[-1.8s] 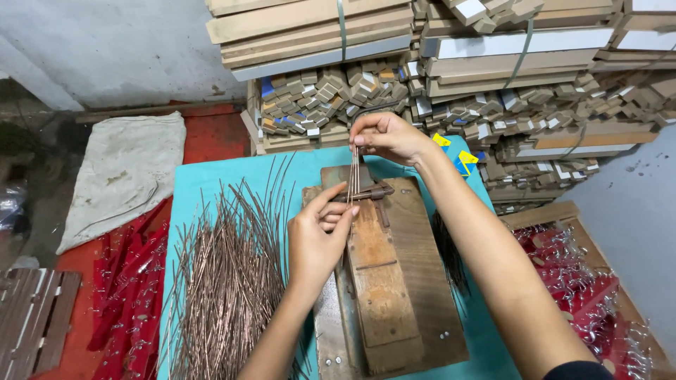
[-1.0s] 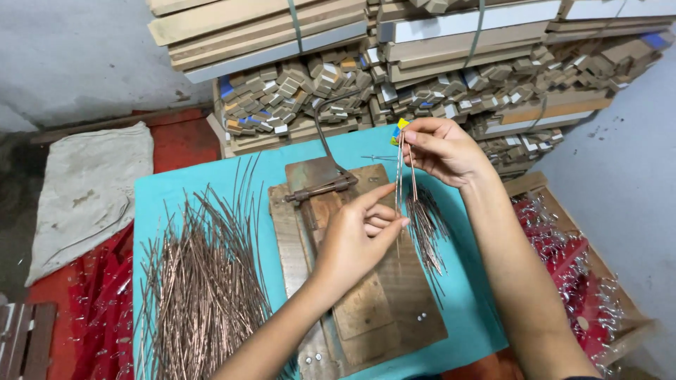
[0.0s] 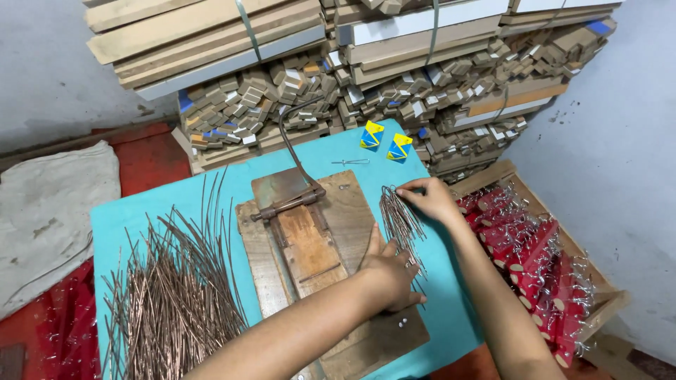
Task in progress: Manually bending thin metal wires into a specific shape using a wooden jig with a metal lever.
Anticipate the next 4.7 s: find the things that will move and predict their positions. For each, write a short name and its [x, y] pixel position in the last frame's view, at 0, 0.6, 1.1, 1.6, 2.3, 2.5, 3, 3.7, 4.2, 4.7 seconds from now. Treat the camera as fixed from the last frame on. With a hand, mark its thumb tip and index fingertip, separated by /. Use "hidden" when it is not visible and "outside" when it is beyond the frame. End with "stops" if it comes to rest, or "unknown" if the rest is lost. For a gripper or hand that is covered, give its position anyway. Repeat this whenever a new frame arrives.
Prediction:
pair of thin copper wires: hidden hidden hidden hidden hidden hidden hidden [97, 325] [74, 269] [99, 223]
left hand: [427, 297]/[413, 267] [428, 299]/[400, 275] [405, 307]/[414, 300] [171, 360]/[161, 362] [126, 357]/[79, 353] [117, 359]/[96, 349] [122, 354]/[120, 358] [119, 347]/[124, 341] [109, 322]/[102, 311] [152, 266]/[146, 254]
right hand: [397, 192]/[397, 188] [394, 228]/[390, 201] [401, 233]/[384, 215] [213, 308]/[213, 295] [127, 293]/[109, 294] [121, 301]/[94, 310] [127, 312]/[121, 317] [119, 274]/[120, 278] outside [69, 230]/[41, 221]

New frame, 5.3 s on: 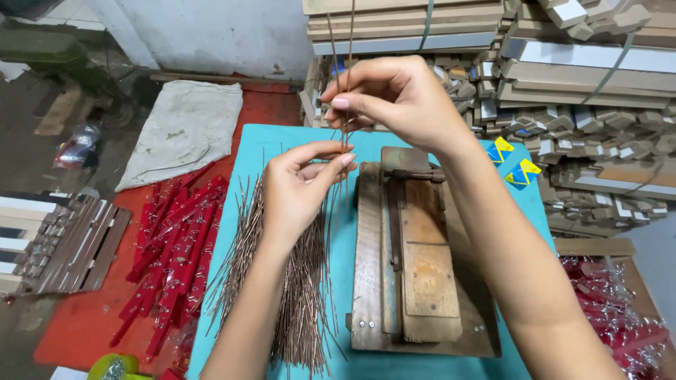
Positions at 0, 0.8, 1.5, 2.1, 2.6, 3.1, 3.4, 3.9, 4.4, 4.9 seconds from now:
pair of thin copper wires: [345, 118] [454, 118] [460, 122] [444, 92] [437, 74] [429, 86] [424, 91] [424, 92] [426, 88] [426, 105]
left hand: [350, 159]/[348, 149] [444, 159]/[442, 143] [445, 169]/[447, 161] [437, 147]/[438, 136] [436, 123]/[435, 101] [428, 130]/[429, 111] [428, 133]/[429, 110] [425, 140]/[425, 109] [427, 152]/[428, 110] [422, 158]/[423, 125]
right hand: [335, 103]/[327, 101] [450, 128]/[449, 119] [445, 132]/[450, 123] [441, 93]/[440, 87] [435, 61]/[433, 55] [426, 75]/[424, 70] [422, 78]/[420, 72] [422, 77]/[420, 71] [424, 78]/[421, 72] [424, 90]/[423, 87]

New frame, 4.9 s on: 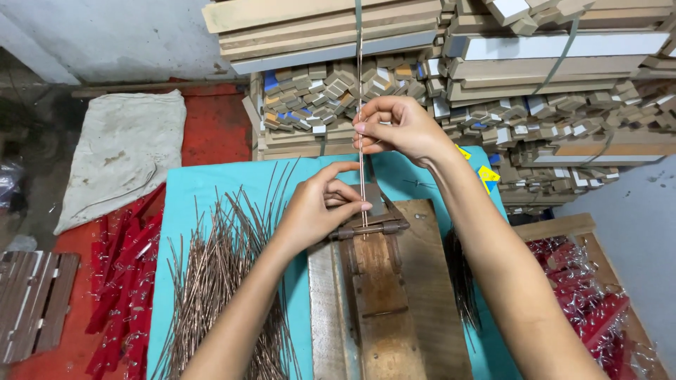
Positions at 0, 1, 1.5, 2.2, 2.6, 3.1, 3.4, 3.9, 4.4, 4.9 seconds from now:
pair of thin copper wires: [361, 146] [352, 159] [359, 187] [369, 224] [369, 229] [365, 229] [362, 225] [361, 225] [366, 236] [369, 239]
curved metal jig lever: [364, 134] [364, 134] [364, 134] [364, 134] [364, 134] [364, 134] [365, 135] [366, 112] [376, 81] [412, 67]
left hand: [365, 210]/[361, 168] [363, 218]/[361, 178] [360, 247]/[367, 213] [369, 359]/[388, 304] [375, 368]/[390, 311] [377, 370]/[387, 307] [378, 366]/[384, 306] outside/[384, 301] outside/[383, 299] outside/[383, 297]
right hand: [355, 128]/[355, 122] [347, 139]/[345, 132] [354, 169]/[351, 163] [364, 199]/[360, 194] [367, 193]/[359, 189] [392, 119]/[389, 127] [390, 102]/[387, 102] [398, 58]/[393, 69] [421, 14]/[419, 27] outside

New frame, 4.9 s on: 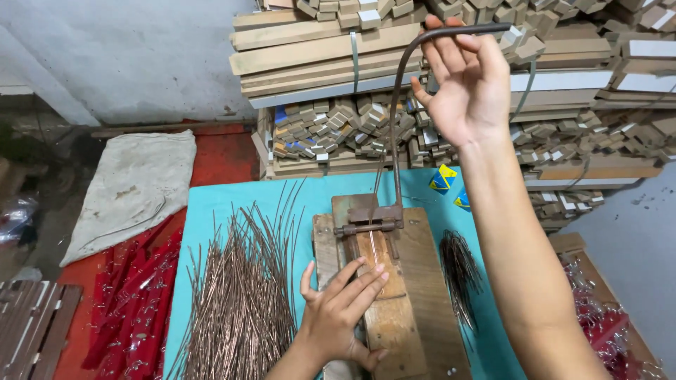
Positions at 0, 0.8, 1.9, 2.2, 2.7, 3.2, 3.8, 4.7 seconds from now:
pair of thin copper wires: [371, 227] [376, 245] [380, 267] [380, 265] [377, 263] [377, 258] [376, 260] [372, 254]
curved metal jig lever: [397, 84] [442, 151] [456, 285] [457, 282] [462, 255] [453, 178] [404, 89] [361, 156]
right hand: [457, 36]/[451, 26] [623, 246]/[614, 182] outside outside outside outside/[612, 266] [462, 49]/[461, 26] [372, 139]/[371, 132]

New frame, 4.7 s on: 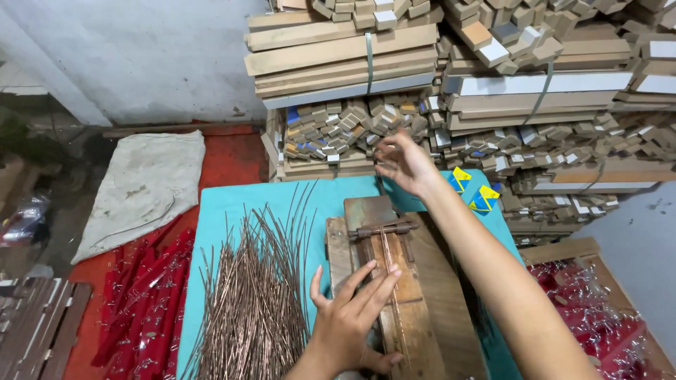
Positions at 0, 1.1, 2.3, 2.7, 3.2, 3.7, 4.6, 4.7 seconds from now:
pair of thin copper wires: [388, 256] [388, 250] [379, 189] [476, 218] [474, 258] hidden hidden hidden
left hand: [407, 355]/[395, 273] [403, 310]/[403, 277] [379, 243]/[370, 225] [480, 304]/[469, 254] [494, 350]/[474, 301] [501, 354]/[479, 311] [288, 348]/[261, 299] [268, 350]/[242, 314]
right hand: [385, 139]/[384, 132] [382, 223]/[379, 222] [382, 150]/[378, 145] [480, 185]/[475, 176] [474, 241]/[472, 234] [462, 257]/[458, 233] [365, 309]/[356, 302] [327, 311]/[324, 304]

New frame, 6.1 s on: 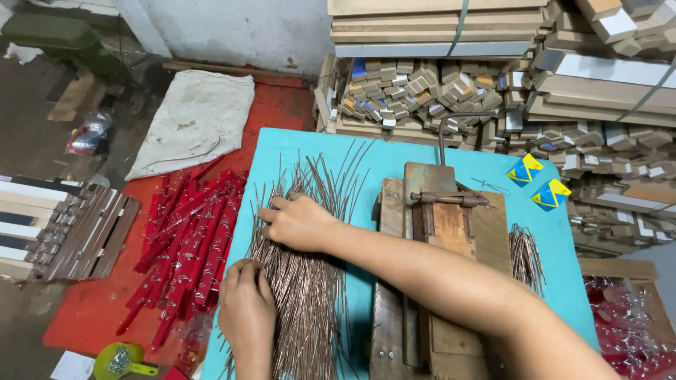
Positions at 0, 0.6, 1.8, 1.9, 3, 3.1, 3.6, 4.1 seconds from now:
pair of thin copper wires: hidden hidden [277, 243] [277, 241] [413, 155] [448, 159] [549, 173] [552, 177]
left hand: [261, 275]/[261, 268] [261, 282]/[261, 276] [273, 262]/[284, 256] [272, 260]/[285, 254] [392, 214]/[401, 197] [424, 206]/[433, 188] [520, 218]/[524, 199] [523, 214]/[527, 208]
right hand: [280, 236]/[281, 234] [279, 241]/[273, 235] [281, 237]/[285, 231] [283, 229]/[288, 223] [421, 134]/[392, 138] [463, 119]/[435, 123] [567, 143]/[541, 138] [535, 183]/[523, 169]

